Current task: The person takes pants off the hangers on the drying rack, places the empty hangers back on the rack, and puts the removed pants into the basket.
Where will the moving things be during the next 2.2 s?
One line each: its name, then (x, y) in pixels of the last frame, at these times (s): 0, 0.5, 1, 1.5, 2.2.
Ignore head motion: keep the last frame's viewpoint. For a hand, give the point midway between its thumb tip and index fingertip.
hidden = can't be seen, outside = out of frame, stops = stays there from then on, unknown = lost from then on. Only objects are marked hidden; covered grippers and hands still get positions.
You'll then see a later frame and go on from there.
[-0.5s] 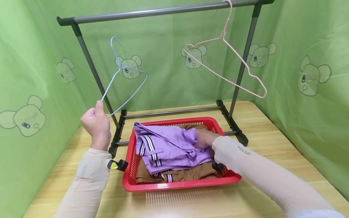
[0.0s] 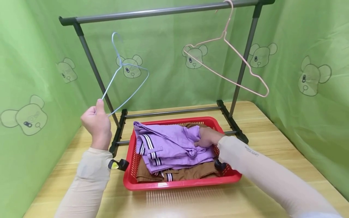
light blue hanger: (122, 65) (121, 65) (118, 61) (119, 53) (116, 43)
left hand: (112, 106) (111, 107) (108, 105) (108, 100) (109, 95)
right hand: (204, 140) (204, 134) (209, 131) (222, 129) (231, 128)

